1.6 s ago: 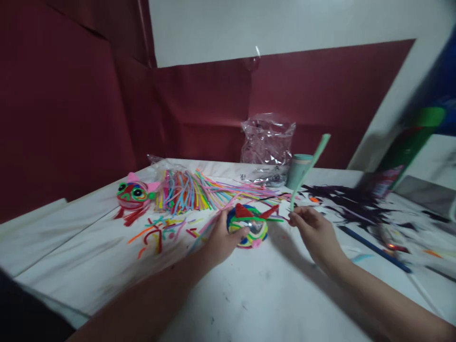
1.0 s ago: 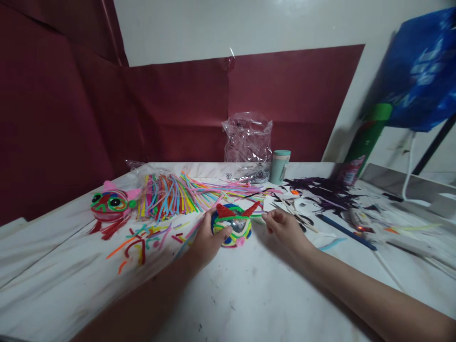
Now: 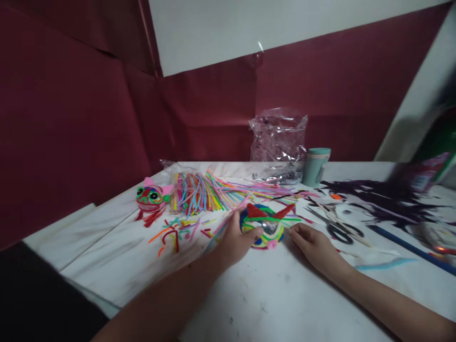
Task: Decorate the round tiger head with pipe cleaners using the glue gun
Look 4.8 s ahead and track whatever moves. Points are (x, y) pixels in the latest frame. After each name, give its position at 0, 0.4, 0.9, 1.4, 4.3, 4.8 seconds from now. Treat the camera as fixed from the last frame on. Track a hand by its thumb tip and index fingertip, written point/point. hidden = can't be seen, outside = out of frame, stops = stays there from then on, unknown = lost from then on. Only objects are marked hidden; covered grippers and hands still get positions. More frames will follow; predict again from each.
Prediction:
round multicolored tiger head with red ears: (262, 227) (263, 228) (263, 227) (270, 235) hidden hidden
left hand: (260, 230)/(249, 209) (262, 232)/(249, 210) (261, 233)/(249, 210) (275, 252)/(254, 211) unknown
right hand: (285, 229)/(293, 241) (285, 232)/(294, 244) (284, 231)/(287, 234) (280, 247)/(276, 220) unknown

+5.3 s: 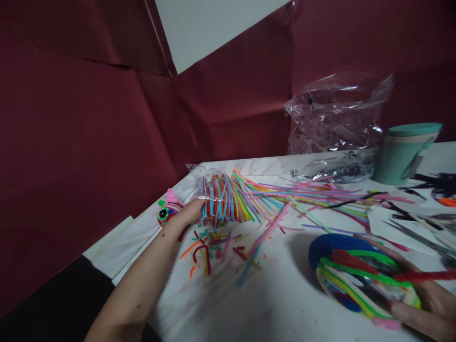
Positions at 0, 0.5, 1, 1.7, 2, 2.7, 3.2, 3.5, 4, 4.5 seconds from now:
round multicolored tiger head with red ears: (363, 278) (360, 277) (360, 276) (361, 278) (360, 277) (359, 276) (359, 272) stops
loose bunch of colorful pipe cleaners: (279, 197) (279, 197) (279, 197) (279, 197) (279, 197) (279, 197) (279, 197) (279, 197) (281, 194) (303, 187)
left hand: (204, 210)/(209, 210) (220, 213)/(219, 210) (212, 196)/(212, 195) (216, 203)/(217, 204) (221, 211)/(223, 207) (243, 216)/(240, 215) (226, 210)/(225, 198) (243, 208)/(245, 213) (267, 185)/(267, 182) (303, 177)/(300, 174)
right hand: (375, 291)/(354, 250) (382, 299)/(359, 266) (376, 297)/(357, 270) (371, 292)/(350, 264) (373, 296)/(350, 260) (380, 288)/(340, 241) (392, 289)/(340, 235) (393, 293)/(346, 232) (400, 296)/(336, 234) (411, 300)/(337, 231)

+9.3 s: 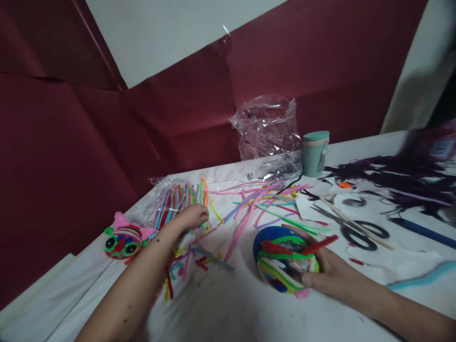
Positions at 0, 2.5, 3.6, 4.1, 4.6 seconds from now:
round multicolored tiger head with red ears: (285, 259) (295, 270) (295, 270) (289, 263) (287, 262)
long orange pipe cleaner: hidden outside outside outside (282, 256)
left hand: (209, 220)/(207, 217) (222, 309)/(230, 303) (330, 306)/(320, 312) (293, 267)/(262, 224) (294, 268)/(265, 228)

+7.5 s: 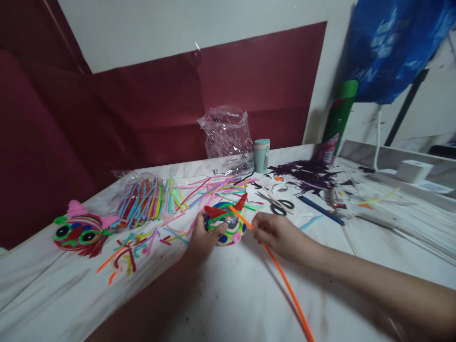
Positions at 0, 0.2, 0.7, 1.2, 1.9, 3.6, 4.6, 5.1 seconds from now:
long orange pipe cleaner: (276, 264) (249, 212) (245, 214) (244, 215) (308, 183) (260, 200) stops
white hot glue gun: (337, 199) (337, 199) (337, 199) (337, 199) hidden (346, 180) (297, 224) (296, 246)
left hand: (225, 222)/(215, 212) (226, 223)/(215, 212) (231, 231)/(216, 211) (218, 220)/(216, 209) (222, 220)/(214, 206) (222, 211)/(214, 205) (219, 221)/(211, 208) (238, 242)/(236, 253)
right hand: (256, 234)/(255, 236) (263, 218)/(263, 221) (253, 219)/(261, 226) (251, 219)/(258, 226) (274, 147)/(278, 155) (353, 196)/(350, 192) (296, 233)/(282, 238) (293, 262)/(274, 250)

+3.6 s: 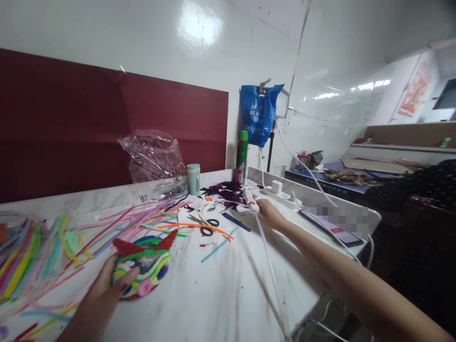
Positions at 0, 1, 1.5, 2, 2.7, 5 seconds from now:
round multicolored tiger head with red ears: (142, 266) (140, 273) (128, 278) (128, 278) (128, 278) (157, 270)
white hot glue gun: (250, 199) (193, 255) (196, 281) (201, 273) (205, 241) (218, 243)
left hand: (141, 254)/(134, 248) (137, 268)/(128, 253) (154, 292)/(152, 308) (129, 285)/(121, 314) (153, 310)/outside (152, 281)/(152, 248)
right hand: (254, 211)/(253, 208) (211, 258)/(202, 267) (211, 290)/(198, 282) (213, 283)/(203, 274) (217, 242)/(210, 252) (210, 256)/(195, 261)

